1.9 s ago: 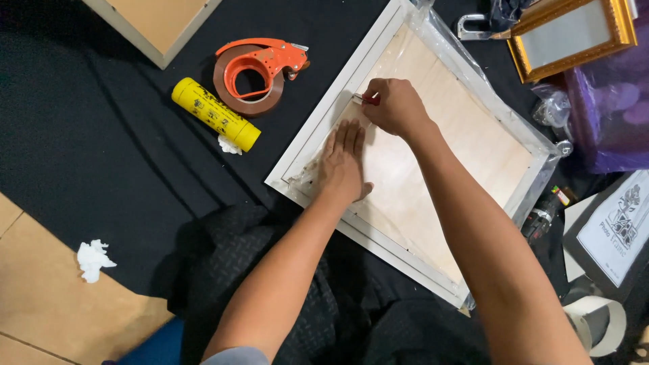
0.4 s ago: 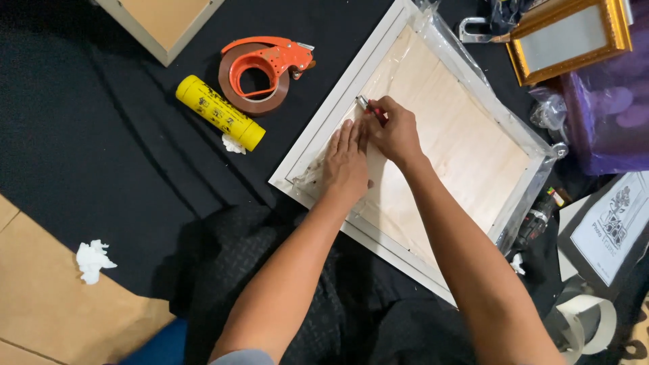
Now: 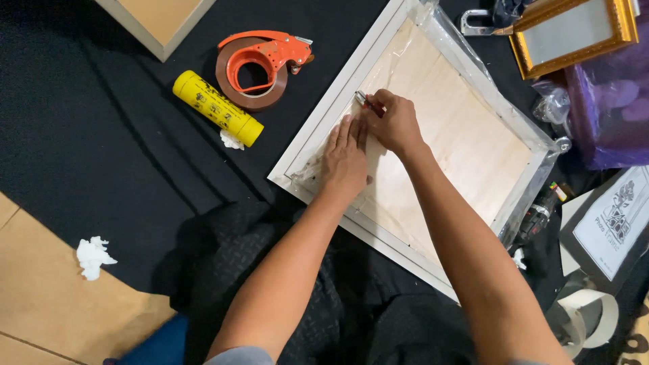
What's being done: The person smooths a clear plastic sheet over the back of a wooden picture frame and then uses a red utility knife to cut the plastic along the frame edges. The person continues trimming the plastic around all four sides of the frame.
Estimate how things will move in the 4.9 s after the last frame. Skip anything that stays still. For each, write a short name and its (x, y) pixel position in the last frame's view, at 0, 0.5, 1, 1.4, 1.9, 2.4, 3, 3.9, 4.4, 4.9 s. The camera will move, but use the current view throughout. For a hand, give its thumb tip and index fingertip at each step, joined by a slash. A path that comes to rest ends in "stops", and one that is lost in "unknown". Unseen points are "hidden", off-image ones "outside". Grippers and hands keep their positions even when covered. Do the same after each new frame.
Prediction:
red utility knife: (372, 105) (399, 65) (412, 35) (408, 52) (412, 53) (414, 33) (410, 41) (450, 94) (455, 93) (432, 37)
clear plastic sheet: (418, 154) (419, 151) (416, 146) (420, 144) (429, 149) (421, 148) (427, 148) (470, 92) (481, 92) (490, 98)
left hand: (376, 178)/(358, 131) (372, 179)/(366, 126) (367, 167)/(366, 124) (384, 164)/(371, 119) (402, 89)/(402, 60) (417, 97)/(410, 52) (417, 99)/(407, 57) (417, 27)/(428, 23) (424, 67)/(424, 42) (418, 63)/(417, 52)
right hand: (368, 111)/(369, 102) (394, 69)/(397, 60) (409, 40)/(409, 34) (406, 54)/(404, 38) (410, 50)/(410, 31) (416, 42)/(413, 43) (409, 46)/(411, 42) (444, 100)/(460, 84) (449, 96)/(460, 88) (440, 39)/(429, 44)

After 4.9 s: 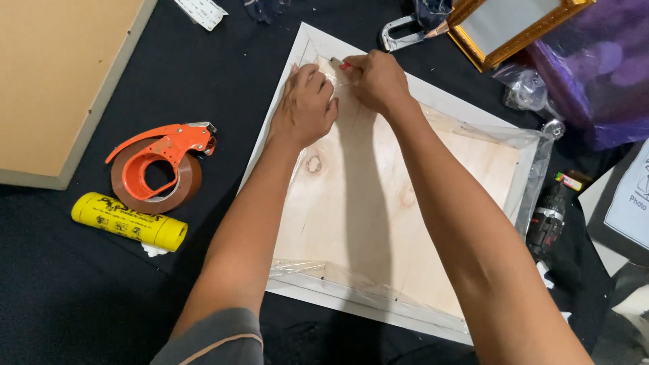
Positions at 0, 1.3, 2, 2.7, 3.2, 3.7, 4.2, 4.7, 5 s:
red utility knife: (344, 66) (475, 175) (500, 152) (470, 139) (465, 137) (480, 141) (511, 179) (553, 155) (542, 141)
clear plastic sheet: (426, 114) (408, 102) (411, 112) (409, 111) (409, 112) (410, 110) (410, 117) (419, 117) (407, 114)
left hand: (334, 99)/(329, 88) (457, 147)/(465, 109) (469, 168)/(468, 141) (465, 169)/(465, 142) (465, 170)/(459, 143) (464, 169)/(459, 142) (481, 156)/(482, 140) (516, 178)/(523, 160) (511, 184)/(512, 165)
right hand: (352, 66)/(345, 73) (471, 185)/(485, 172) (501, 156)/(493, 153) (474, 144)/(469, 139) (466, 145)/(467, 129) (482, 148)/(481, 130) (504, 191)/(518, 174) (552, 157)/(550, 145) (544, 143)/(537, 133)

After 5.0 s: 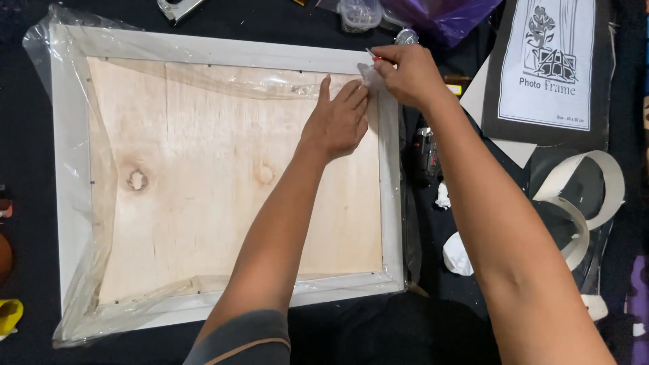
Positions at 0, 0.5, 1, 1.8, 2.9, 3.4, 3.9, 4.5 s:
red utility knife: (378, 59) (382, 72) (372, 86) (402, 126) (377, 98) (437, 170) (431, 220) (437, 225)
clear plastic sheet: (238, 81) (240, 81) (236, 80) (243, 79) (241, 79) (240, 82) (387, 180) (379, 183)
left hand: (369, 118)/(367, 95) (368, 117)/(374, 92) (370, 121)/(370, 94) (379, 128)/(374, 75) (362, 127)/(359, 87) (372, 136)/(363, 95) (346, 342)/(339, 303) (393, 257)/(377, 228)
right hand: (377, 61)/(373, 51) (382, 74)/(381, 70) (373, 89)/(372, 82) (402, 103)/(398, 98) (373, 108)/(378, 109) (441, 154)/(433, 135) (422, 236)/(431, 222) (429, 242)/(451, 217)

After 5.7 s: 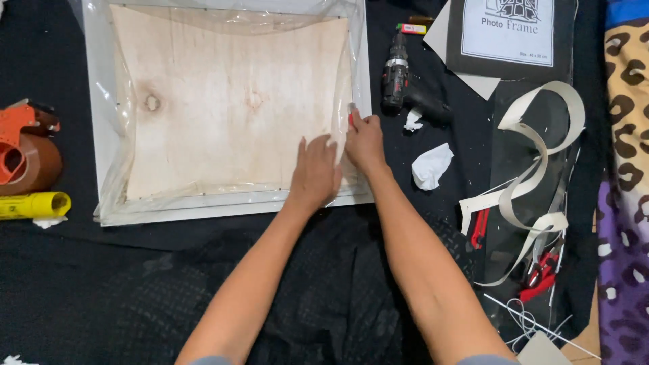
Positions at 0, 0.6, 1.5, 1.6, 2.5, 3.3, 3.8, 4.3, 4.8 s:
red utility knife: (352, 117) (356, 216) (357, 184) (357, 183) (360, 185) (357, 188) (357, 185) (381, 178) (382, 163)
clear plastic sheet: (343, 101) (334, 110) (332, 130) (333, 129) (336, 100) (332, 109) stops
left hand: (339, 166)/(336, 144) (333, 172)/(332, 171) (330, 178)/(325, 181) (330, 178)/(325, 180) (343, 175)/(332, 153) (346, 177)/(334, 155) (224, 221)/(217, 221) (251, 206)/(242, 200) (262, 231)/(246, 188)
right hand: (352, 128)/(356, 113) (355, 202)/(365, 186) (349, 200)/(354, 183) (352, 202)/(355, 180) (363, 185)/(365, 184) (356, 188)/(363, 187) (351, 186)/(361, 184) (369, 175)/(372, 172) (382, 174)/(378, 150)

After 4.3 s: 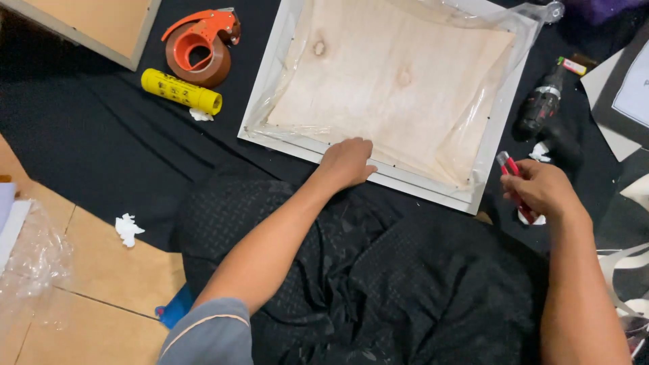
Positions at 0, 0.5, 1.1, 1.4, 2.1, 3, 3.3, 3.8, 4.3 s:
red utility knife: (515, 185) (530, 169) outside outside (577, 154) (518, 146) (524, 130) (540, 106) (503, 89)
white picture frame with plywood back: (387, 81) (387, 81) (387, 81) (387, 81) (396, 84) (364, 90) (349, 101) (359, 98) (359, 98)
clear plastic sheet: (477, 112) (477, 112) (477, 112) (477, 112) (484, 117) (473, 117) (459, 130) (452, 131) (447, 122)
left hand: (375, 168)/(366, 160) (368, 195)/(375, 151) (442, 276)/(393, 269) (412, 302)/(392, 284) (335, 117)/(304, 90) (300, 60)/(251, 66) (334, 63)/(274, 42) (502, 94)/(487, 49) (498, 58)/(485, 50)
right hand: (505, 177)/(504, 177) (530, 179)/(527, 157) outside outside (546, 153)/(536, 150) (500, 153)/(493, 155) (510, 137)/(508, 145) (537, 119)/(537, 110) (507, 106)/(503, 100)

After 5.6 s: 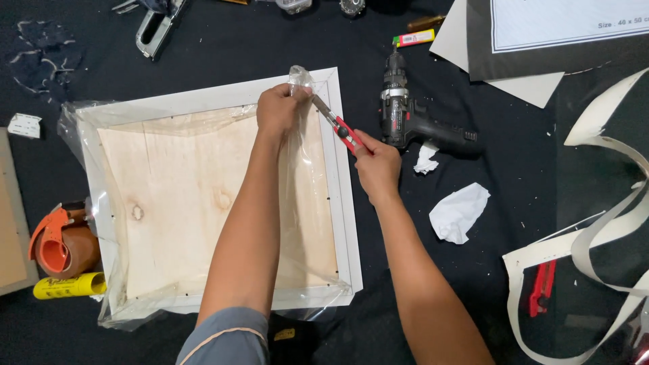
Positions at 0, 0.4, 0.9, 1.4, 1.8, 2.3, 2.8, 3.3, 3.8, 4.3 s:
red utility knife: (341, 129) (345, 134) (354, 160) (354, 174) (355, 184) (351, 217) (367, 271) (372, 278) (380, 237) (344, 240)
clear plastic sheet: (307, 172) (308, 186) (304, 188) (309, 180) (312, 186) (313, 204) (315, 205) (315, 212) (306, 257) (310, 248)
left hand: (308, 89)/(305, 88) (306, 118)/(306, 122) (306, 121)/(305, 120) (305, 173)/(302, 170) (306, 167)/(305, 166) (310, 233)/(307, 228) (314, 225)/(311, 224) (316, 268)/(312, 266) (304, 312)/(281, 275) (126, 298)/(103, 306)
right hand: (358, 150)/(357, 132) (362, 149)/(356, 130) (381, 171)/(367, 154) (379, 182)/(367, 165) (379, 194)/(368, 178) (370, 223)/(364, 207) (380, 281)/(374, 266) (387, 283)/(384, 274) (398, 237)/(402, 227) (335, 275)/(366, 250)

